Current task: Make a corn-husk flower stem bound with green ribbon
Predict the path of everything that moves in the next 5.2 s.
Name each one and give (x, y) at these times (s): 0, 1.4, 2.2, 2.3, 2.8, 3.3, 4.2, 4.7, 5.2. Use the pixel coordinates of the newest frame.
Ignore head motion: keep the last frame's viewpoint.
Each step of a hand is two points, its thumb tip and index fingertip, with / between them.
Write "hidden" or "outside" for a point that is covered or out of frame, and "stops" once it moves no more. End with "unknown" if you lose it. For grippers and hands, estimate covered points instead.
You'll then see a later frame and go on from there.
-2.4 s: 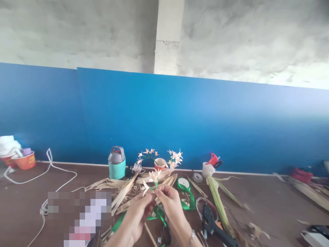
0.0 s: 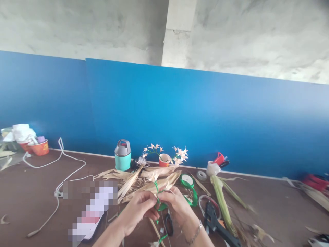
corn-husk flower stem wrapped in green ribbon: (157, 191) (155, 194) (154, 192) (155, 191) (154, 191) (157, 197) (160, 201) stops
left hand: (159, 199)/(156, 206) (158, 207)/(154, 209) (159, 202)/(155, 207) (159, 203)/(155, 207) (158, 202)/(152, 205) (160, 209)/(154, 211) (160, 218)/(157, 217) (160, 212)/(156, 216) (157, 212)/(155, 215)
right hand: (158, 196)/(157, 196) (158, 202)/(157, 199) (155, 199)/(154, 195) (154, 199)/(154, 196) (156, 197)/(156, 194) (160, 206)/(158, 203) (163, 213)/(161, 209) (160, 211)/(161, 207) (158, 210)/(160, 210)

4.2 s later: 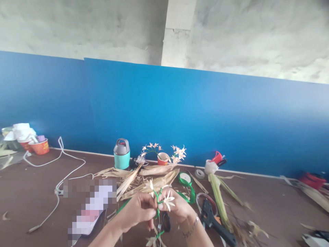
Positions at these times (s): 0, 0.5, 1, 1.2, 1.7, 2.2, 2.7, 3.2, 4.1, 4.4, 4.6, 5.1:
corn-husk flower stem wrapped in green ribbon: (158, 198) (157, 197) (156, 197) (155, 196) (153, 197) (153, 193) (152, 191) (152, 192) (151, 191) stops
left hand: (158, 214)/(154, 214) (157, 208)/(154, 212) (155, 209)/(152, 211) (153, 209)/(152, 212) (154, 207)/(147, 212) (153, 206)/(146, 211) (150, 204)/(152, 211) (150, 203)/(148, 209) (152, 203)/(145, 208) (150, 199)/(148, 204) (151, 199)/(149, 205) (149, 198)/(145, 200)
right hand: (160, 209)/(158, 206) (158, 207)/(158, 204) (155, 206)/(158, 207) (150, 205)/(158, 206) (149, 206)/(156, 208) (153, 201)/(157, 207) (150, 199)/(152, 203) (151, 196)/(154, 200) (151, 197)/(155, 200) (150, 194)/(153, 198) (149, 194)/(152, 197) (152, 193)/(151, 196)

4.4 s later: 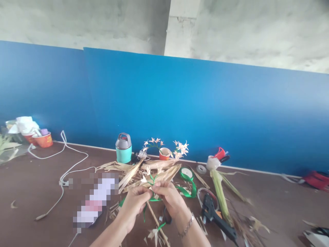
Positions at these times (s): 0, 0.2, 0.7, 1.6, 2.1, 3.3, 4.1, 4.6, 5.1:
small corn-husk flower sprig on wire: (156, 231) (156, 231) (156, 231) (156, 231) (156, 231) (156, 231) (160, 180) stops
left hand: (152, 193)/(150, 197) (153, 193)/(151, 198) (151, 191)/(146, 193) (152, 193)/(148, 198) (151, 193)/(146, 198) (148, 187)/(145, 192) (150, 188)/(146, 192) (152, 190)/(147, 195) (155, 191)/(150, 197)
right hand: (151, 188)/(155, 191) (151, 188)/(154, 191) (154, 187)/(152, 190) (151, 190)/(154, 192) (151, 189)/(154, 193) (161, 199)/(157, 203) (157, 183)/(161, 188) stops

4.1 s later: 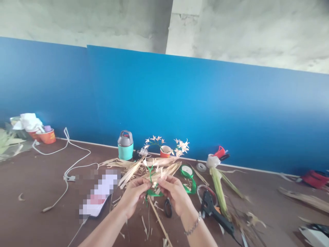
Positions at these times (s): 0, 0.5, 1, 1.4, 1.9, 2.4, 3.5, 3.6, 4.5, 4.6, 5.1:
corn-husk flower stem wrapped in green ribbon: (150, 176) (152, 177) (154, 178) (152, 177) (152, 178) (155, 182) (145, 172) (145, 172) (149, 175) (150, 176) (152, 178)
small corn-husk flower sprig on wire: (161, 176) (160, 174) (161, 174) (162, 173) (163, 177) (166, 184) hidden hidden hidden hidden hidden
left hand: (152, 184)/(148, 188) (154, 186)/(149, 190) (156, 186)/(152, 192) (155, 185)/(153, 192) (154, 186)/(149, 192) (155, 192)/(149, 196) (148, 177)/(145, 183) (148, 177)/(145, 182) (151, 183)/(153, 186) (151, 184)/(153, 187) (152, 185)/(154, 189)
right hand: (159, 179)/(162, 184) (158, 176)/(161, 181) (157, 178)/(161, 182) (158, 177)/(162, 182) (156, 186)/(155, 181) (155, 194)/(154, 188) (147, 195)/(147, 191) (147, 198)/(145, 195) (155, 181)/(153, 175) (155, 181)/(152, 175) (157, 182)/(153, 181)

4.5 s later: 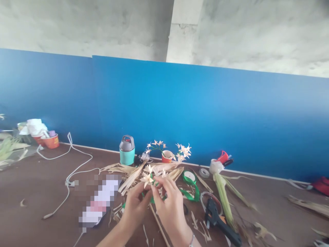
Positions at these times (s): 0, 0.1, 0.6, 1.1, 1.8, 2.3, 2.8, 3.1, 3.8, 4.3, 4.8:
corn-husk flower stem wrapped in green ribbon: (151, 181) (152, 182) (154, 184) (151, 183) (159, 193) (161, 191) (161, 190) (156, 186) (155, 185) (159, 188) (160, 184)
left hand: (153, 190)/(154, 193) (153, 191)/(155, 194) (154, 192)/(155, 196) (154, 189)/(151, 196) (159, 203)/(154, 206) (159, 201)/(155, 207) (158, 203)/(154, 204) (157, 199)/(153, 202) (157, 197)/(152, 200) (156, 203)/(152, 204) (154, 197)/(152, 202)
right hand: (157, 187)/(154, 181) (157, 187)/(154, 182) (159, 188)/(155, 188) (155, 192)/(154, 189) (158, 205)/(157, 198) (158, 202)/(156, 198) (158, 200)/(157, 195) (156, 194)/(157, 196) (156, 191)/(156, 196) (156, 198)/(155, 197) (155, 193)/(155, 194)

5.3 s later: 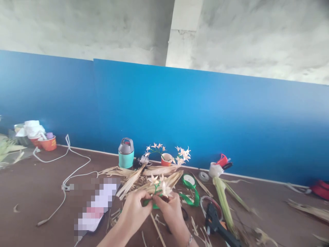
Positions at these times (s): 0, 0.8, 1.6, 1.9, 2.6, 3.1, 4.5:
corn-husk flower stem wrapped in green ribbon: (157, 189) (157, 191) (155, 197) (156, 197) (156, 188) (157, 197) (155, 190)
left hand: (150, 202)/(150, 208) (157, 207)/(148, 206) (152, 218)/(148, 214) (154, 212)/(148, 211) (155, 197)/(154, 206) (157, 210)/(150, 209) (154, 203)/(155, 208)
right hand: (153, 197)/(155, 200) (156, 203)/(158, 200) (155, 214)/(151, 210) (154, 208)/(153, 200) (153, 193)/(155, 194) (158, 205)/(151, 195) (156, 197)/(156, 202)

